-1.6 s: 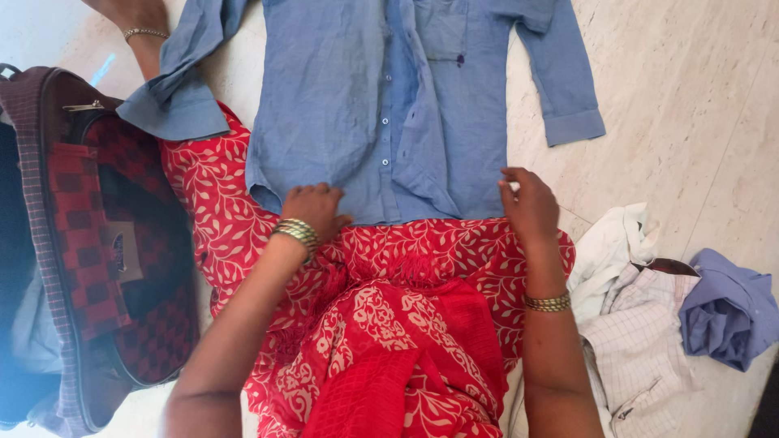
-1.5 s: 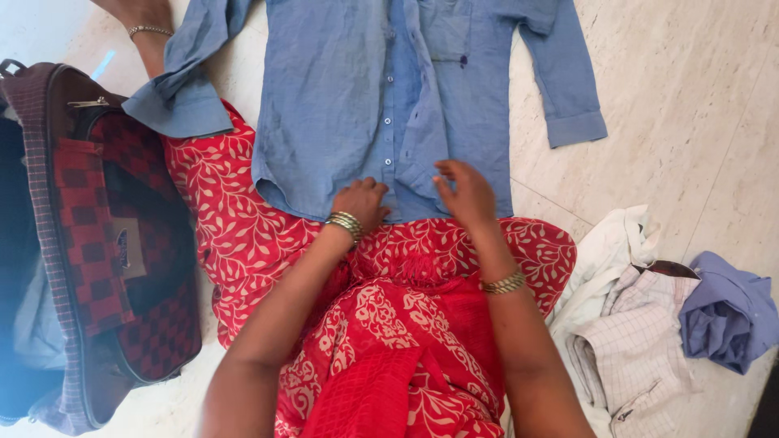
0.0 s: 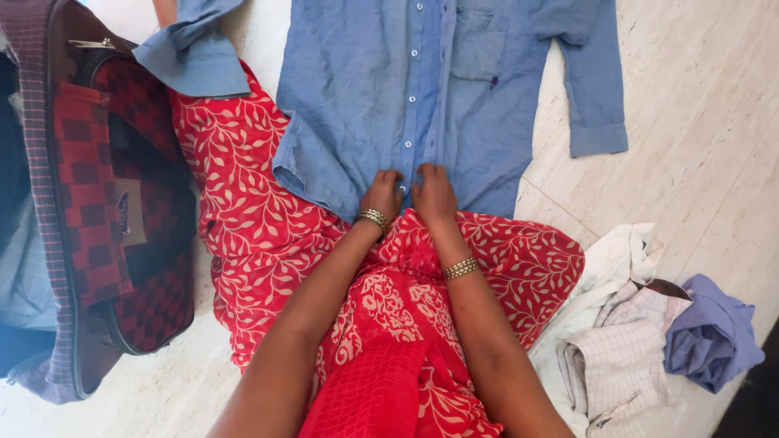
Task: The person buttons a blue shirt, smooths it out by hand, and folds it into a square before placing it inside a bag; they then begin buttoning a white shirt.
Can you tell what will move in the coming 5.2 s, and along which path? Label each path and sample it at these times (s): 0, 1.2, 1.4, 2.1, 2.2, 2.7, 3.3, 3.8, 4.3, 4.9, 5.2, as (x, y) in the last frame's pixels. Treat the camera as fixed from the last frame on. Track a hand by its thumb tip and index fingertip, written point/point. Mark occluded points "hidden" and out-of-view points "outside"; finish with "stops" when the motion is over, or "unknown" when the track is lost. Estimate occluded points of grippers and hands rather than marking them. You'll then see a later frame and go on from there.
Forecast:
blue button-up shirt: (411, 85) (410, 99) (409, 101) (408, 103) (409, 103) (408, 104) (410, 105) (409, 106) (410, 102) (413, 108) (412, 108)
left hand: (402, 190)/(400, 177) (402, 190)/(405, 178) (402, 190)/(406, 176) (404, 189)/(402, 181) (402, 187)/(402, 181) (399, 187)/(395, 175) (399, 190)/(396, 182) (406, 204)/(401, 187) (402, 223)/(399, 221) (405, 180)/(404, 176) (404, 179)/(404, 175)
right hand: (413, 179)/(417, 166) (412, 192)/(414, 188) (414, 191)/(415, 185) (409, 192)/(411, 189) (407, 193)/(412, 190) (406, 196)/(410, 188) (408, 197)/(412, 192) (414, 198)/(417, 192) (399, 172)/(413, 164) (413, 179)/(419, 177) (412, 180)/(415, 176)

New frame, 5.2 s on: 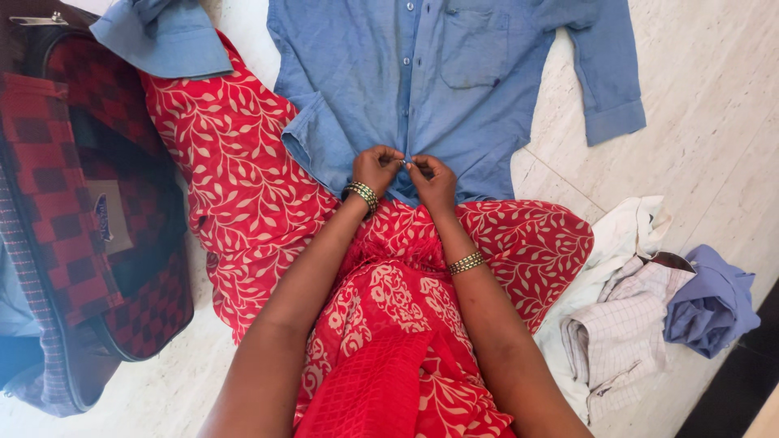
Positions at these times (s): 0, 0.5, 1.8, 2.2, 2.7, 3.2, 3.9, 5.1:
blue button-up shirt: (409, 79) (407, 79) (409, 75) (411, 66) (437, 93) (421, 176) (404, 167) (403, 168)
left hand: (399, 161)/(399, 155) (399, 158)/(399, 153) (391, 161)/(385, 137) (327, 165)/(321, 156) (327, 142)/(318, 137) (294, 353)/(295, 311) (390, 196)/(389, 185) (398, 193)/(401, 178)
right hand: (409, 164)/(412, 159) (406, 164)/(408, 161) (434, 153)/(442, 146) (493, 197)/(509, 193) (613, 190)/(655, 167) (574, 339)/(595, 299) (401, 201)/(417, 185) (416, 196)/(413, 192)

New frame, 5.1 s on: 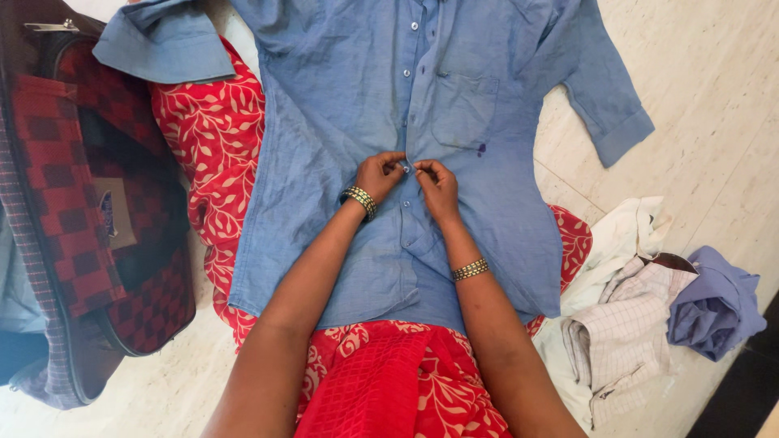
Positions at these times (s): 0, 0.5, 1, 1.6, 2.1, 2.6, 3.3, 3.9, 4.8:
blue button-up shirt: (405, 144) (404, 144) (405, 146) (407, 145) (405, 146) (394, 161) (395, 150) stops
left hand: (401, 168)/(403, 155) (398, 169)/(401, 153) (402, 166)/(399, 160) (397, 167)/(397, 156) (396, 176)/(398, 159) (389, 215)/(388, 208) (391, 151)/(390, 146) (391, 149)/(393, 144) (391, 148)/(388, 133)
right hand: (418, 170)/(415, 167) (410, 171)/(409, 167) (405, 176)/(410, 171) (404, 179)/(410, 173) (408, 180)/(410, 176) (392, 166)/(405, 159) (403, 155)/(407, 151) stops

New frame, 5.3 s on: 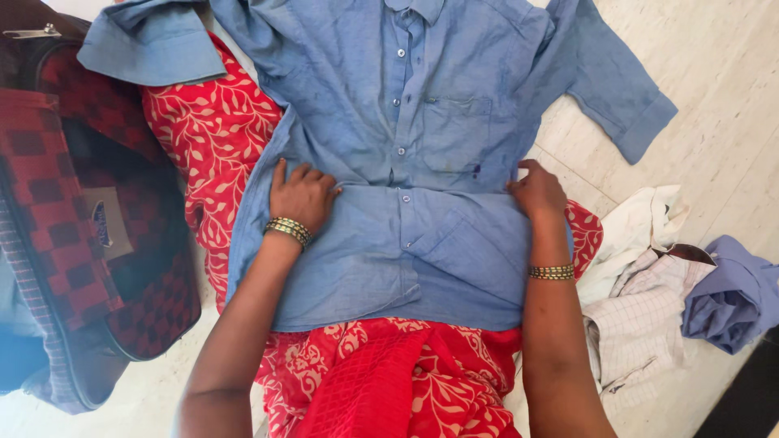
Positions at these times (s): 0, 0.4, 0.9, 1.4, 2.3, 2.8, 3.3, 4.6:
blue button-up shirt: (402, 152) (416, 149) (432, 154) (425, 197) (399, 196) (399, 201) (398, 198) (402, 203)
left hand: (339, 190)/(333, 181) (325, 169)/(329, 158) (312, 172)/(313, 165) (324, 317)/(327, 282) (390, 169)/(389, 163) (394, 168)/(392, 162) (394, 162)/(392, 158) (400, 187)/(398, 173)
right hand: (503, 189)/(528, 167) (545, 195)/(559, 172) (616, 191)/(624, 174) (587, 313)/(590, 265) (396, 174)/(409, 162) (403, 172)/(406, 165) (397, 171)/(400, 166) (409, 159)/(417, 160)

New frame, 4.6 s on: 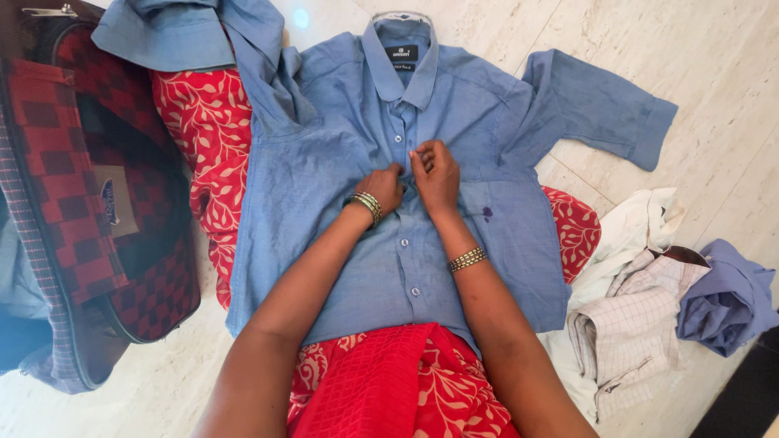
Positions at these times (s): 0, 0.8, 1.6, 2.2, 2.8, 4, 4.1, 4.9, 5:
blue button-up shirt: (402, 198) (399, 204) (399, 204) (399, 203) (399, 205) (441, 228) (449, 233) (343, 387) (348, 391)
left hand: (400, 182)/(399, 168) (399, 156)/(395, 152) (399, 154)/(398, 148) (398, 148)/(396, 143) (399, 152)/(395, 139) (316, 121)/(317, 128) (323, 115)/(332, 118) outside outside
right hand: (411, 153)/(419, 155) (413, 153)/(414, 151) (414, 156)/(407, 151) (400, 159)/(405, 151) (406, 156)/(406, 151) (543, 420)/(532, 410) (565, 430)/(563, 420) outside outside

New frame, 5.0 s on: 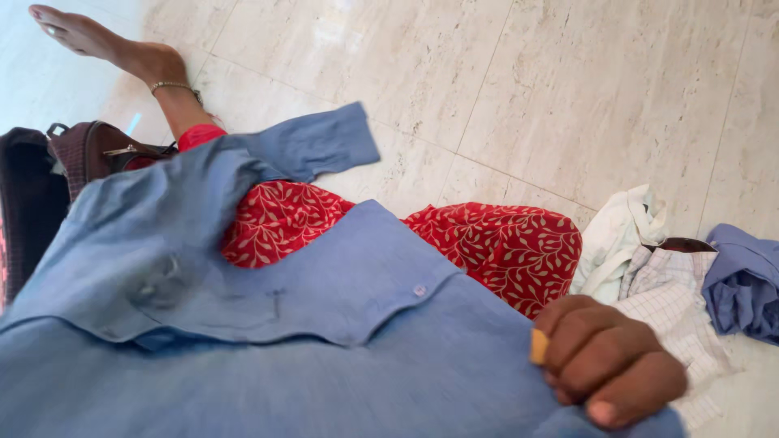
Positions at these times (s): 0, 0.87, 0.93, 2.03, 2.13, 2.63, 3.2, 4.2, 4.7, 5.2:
blue button-up shirt: (280, 322) (424, 99) (421, 96) (434, 118) (429, 125) (406, 129) (389, 114) (381, 111) (378, 104) (405, 101)
left hand: (178, 50)/(170, 49) (328, 165)/(305, 150) (327, 178)/(304, 158) (341, 166)/(333, 147) (352, 150)/(349, 129) (305, 138)/(287, 117) (379, 209)/(376, 162) (417, 187)/(407, 166) (421, 203)/(410, 191) (526, 165)/(524, 148)
right hand: (621, 411)/(603, 400) (495, 161)/(527, 142) (492, 164)/(525, 146) (518, 186)/(542, 163) (463, 186)/(479, 159) (398, 218)/(399, 188) (533, 165)/(567, 147) (432, 170)/(434, 160) (485, 115)/(505, 110) (568, 60)/(596, 42)

